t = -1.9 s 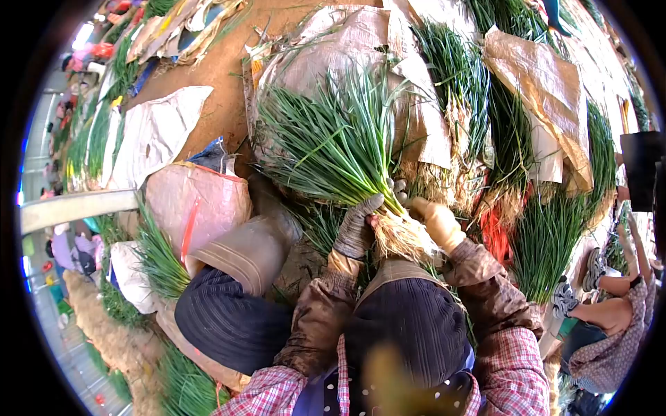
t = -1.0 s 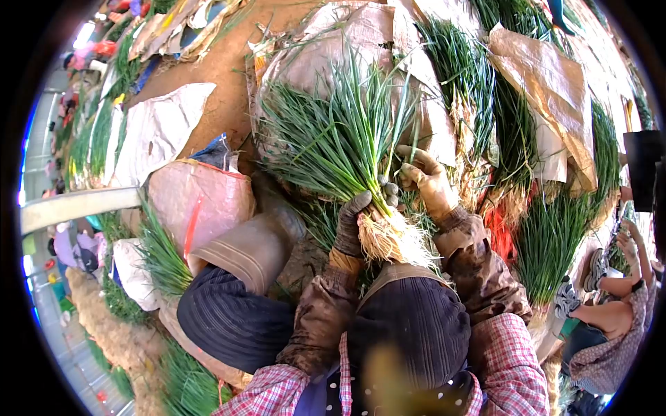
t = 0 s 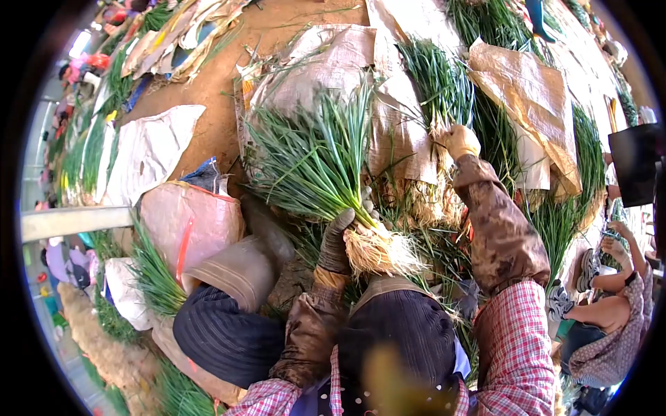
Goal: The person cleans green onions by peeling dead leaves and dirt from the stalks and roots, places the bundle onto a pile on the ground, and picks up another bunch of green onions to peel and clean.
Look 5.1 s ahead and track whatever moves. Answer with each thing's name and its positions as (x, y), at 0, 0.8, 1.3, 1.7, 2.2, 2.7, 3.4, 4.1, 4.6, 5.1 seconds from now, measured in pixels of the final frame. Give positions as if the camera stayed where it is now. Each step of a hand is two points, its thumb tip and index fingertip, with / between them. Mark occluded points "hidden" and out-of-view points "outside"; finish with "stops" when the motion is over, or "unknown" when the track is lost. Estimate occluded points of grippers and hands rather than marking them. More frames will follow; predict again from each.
large bundle of green onions: (328, 177) (336, 179) (329, 177) (329, 180) (334, 181) (335, 180) (331, 173) (342, 179) stops
left hand: (351, 210)/(369, 192) (364, 212)/(367, 215) (359, 216)/(369, 203) (354, 214)/(364, 200) (360, 219)/(365, 219) (354, 221)/(359, 221) (351, 210)/(369, 187) (370, 218)/(372, 223) (370, 220)/(385, 211) (365, 216)/(369, 220)
right hand: (440, 133)/(448, 135) (381, 184)/(381, 184) (398, 242)/(399, 241) (378, 176)/(377, 179) (380, 193)/(376, 200) (374, 180)/(371, 178) (427, 143)/(432, 140) (395, 213)/(398, 207) (421, 278)/(422, 273) (387, 196)/(384, 198)

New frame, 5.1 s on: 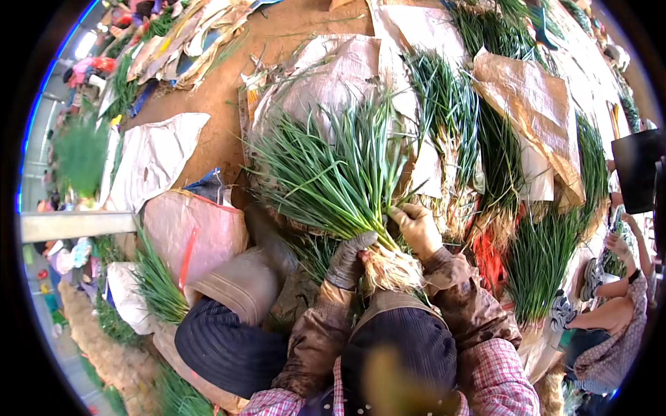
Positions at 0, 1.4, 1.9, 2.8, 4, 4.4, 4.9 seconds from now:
large bundle of green onions: (346, 192) (336, 192) (327, 196) (102, 210) (356, 367) (291, 399) (87, 314)
left hand: (369, 232)/(373, 236) (358, 232)/(375, 218) (338, 221)/(367, 207) (59, 316)/(51, 310) outside outside (114, 390)/(103, 378)
right hand: (392, 211)/(388, 213) (376, 193)/(369, 194) (406, 215)/(407, 204) (208, 277)/(182, 184) (395, 401)/(374, 363) (390, 329)/(354, 331) (401, 265)/(388, 239)

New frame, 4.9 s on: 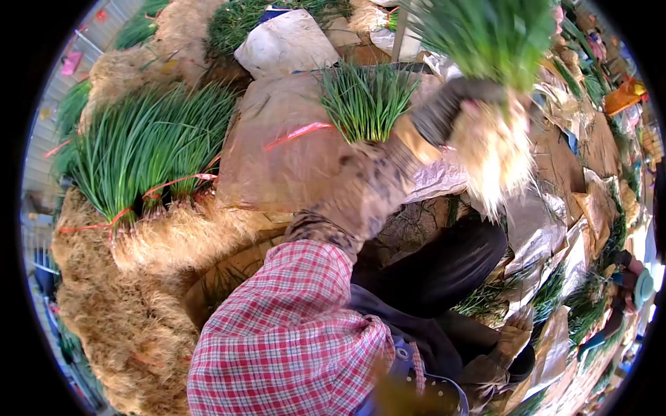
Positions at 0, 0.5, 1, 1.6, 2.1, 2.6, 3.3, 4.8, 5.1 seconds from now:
large bundle of green onions: (491, 68) (358, 120) (358, 116) (369, 116) (362, 111) stops
small bunch of green onions: hidden hidden hidden hidden hidden hidden (522, 326) (522, 315) (516, 313)
left hand: (472, 98)/(495, 91) (362, 135)/(373, 138) (368, 153)/(368, 139) (369, 160)/(360, 141) (549, 268)/(562, 256) (527, 317)/(534, 309) (505, 327)/(509, 323) (512, 326)/(508, 325) (509, 323)/(505, 322)
right hand: (532, 319)/(531, 307) (524, 314)/(521, 301) (511, 306)/(509, 297) (521, 352)/(523, 336) (464, 328)/(471, 319) (417, 341)/(416, 339) (508, 331)/(503, 329) (514, 326)/(511, 323) (506, 318)/(503, 317)

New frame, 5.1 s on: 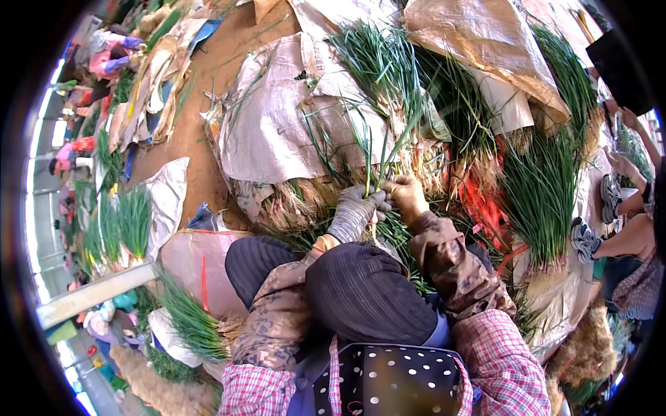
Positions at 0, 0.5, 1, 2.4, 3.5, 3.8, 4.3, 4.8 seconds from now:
small bunch of green onions: (375, 166) (355, 165) (367, 172) (360, 165) (338, 162) (366, 167) (291, 144) (304, 148)
left hand: (383, 193)/(382, 198) (375, 194)/(372, 190) (385, 203)/(381, 197) (377, 189)/(374, 200) (362, 185)/(361, 181) (379, 203)/(376, 201) (330, 164)/(337, 162) (331, 168)/(337, 166)
right hand: (384, 182)/(385, 179) (417, 151)/(422, 154) (392, 185)/(386, 195) (389, 150)/(389, 154) (406, 116)/(413, 116) (379, 191)/(380, 192) (394, 149)/(405, 125) (393, 127)/(405, 114)

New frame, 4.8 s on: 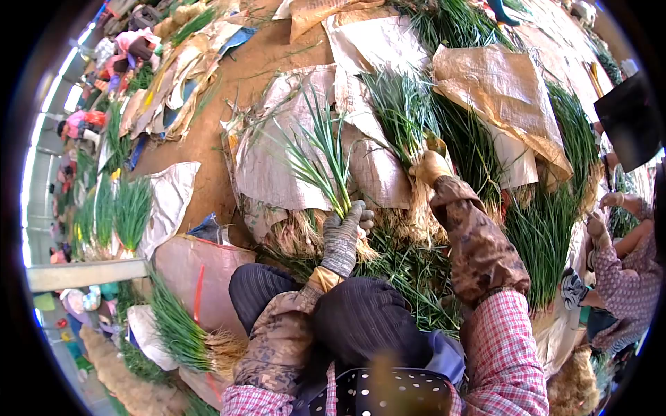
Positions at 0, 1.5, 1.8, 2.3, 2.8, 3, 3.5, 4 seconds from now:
small bunch of green onions: (333, 182) (347, 208) (341, 207) (317, 216) (346, 225) (347, 226) (339, 221) (346, 227)
left hand: (357, 205)/(361, 205) (373, 235)/(371, 240) (369, 236)/(361, 239) (342, 241)/(338, 244) (371, 253)/(370, 252) (370, 254)/(368, 258) (365, 242)/(366, 249) (373, 253)/(372, 257)
right hand: (413, 174)/(425, 163) (383, 249)/(380, 249) (373, 218)/(371, 220) (445, 338)/(448, 333) (377, 265)/(384, 263) (372, 272)/(375, 263) (405, 195)/(410, 193) (372, 285)/(377, 276)

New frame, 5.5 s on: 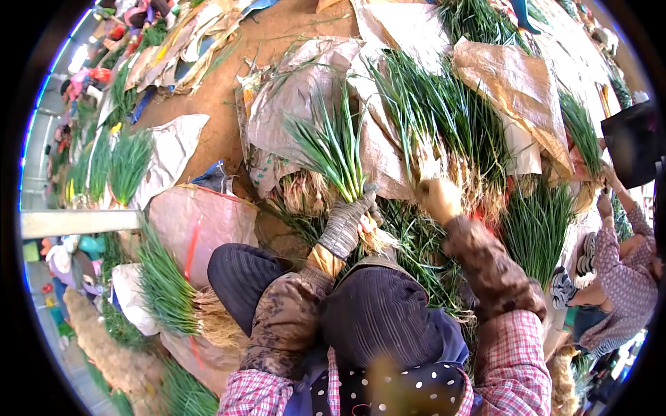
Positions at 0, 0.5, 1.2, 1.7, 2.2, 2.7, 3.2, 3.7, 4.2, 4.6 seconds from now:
small bunch of green onions: (344, 168) (355, 168) (365, 173) (359, 174) (360, 177) (343, 165) (357, 169) (359, 174) (350, 165) (346, 166)
left hand: (372, 197)/(374, 197) (387, 201)/(385, 202) (395, 209)/(391, 203) (385, 212)/(382, 208) (387, 219)/(380, 220) (377, 200)/(373, 195) (387, 206)/(379, 211) (387, 206)/(385, 204) (384, 200)/(382, 197) (380, 199)/(379, 193)
right hand: (419, 189)/(422, 189) (416, 138)/(421, 136) (418, 189)/(412, 187) (414, 200)/(415, 201) (397, 194)/(396, 189) (396, 219)/(398, 217) (386, 184)/(389, 183) (403, 218)/(399, 220) (422, 136)/(427, 139) (442, 164)/(436, 167)

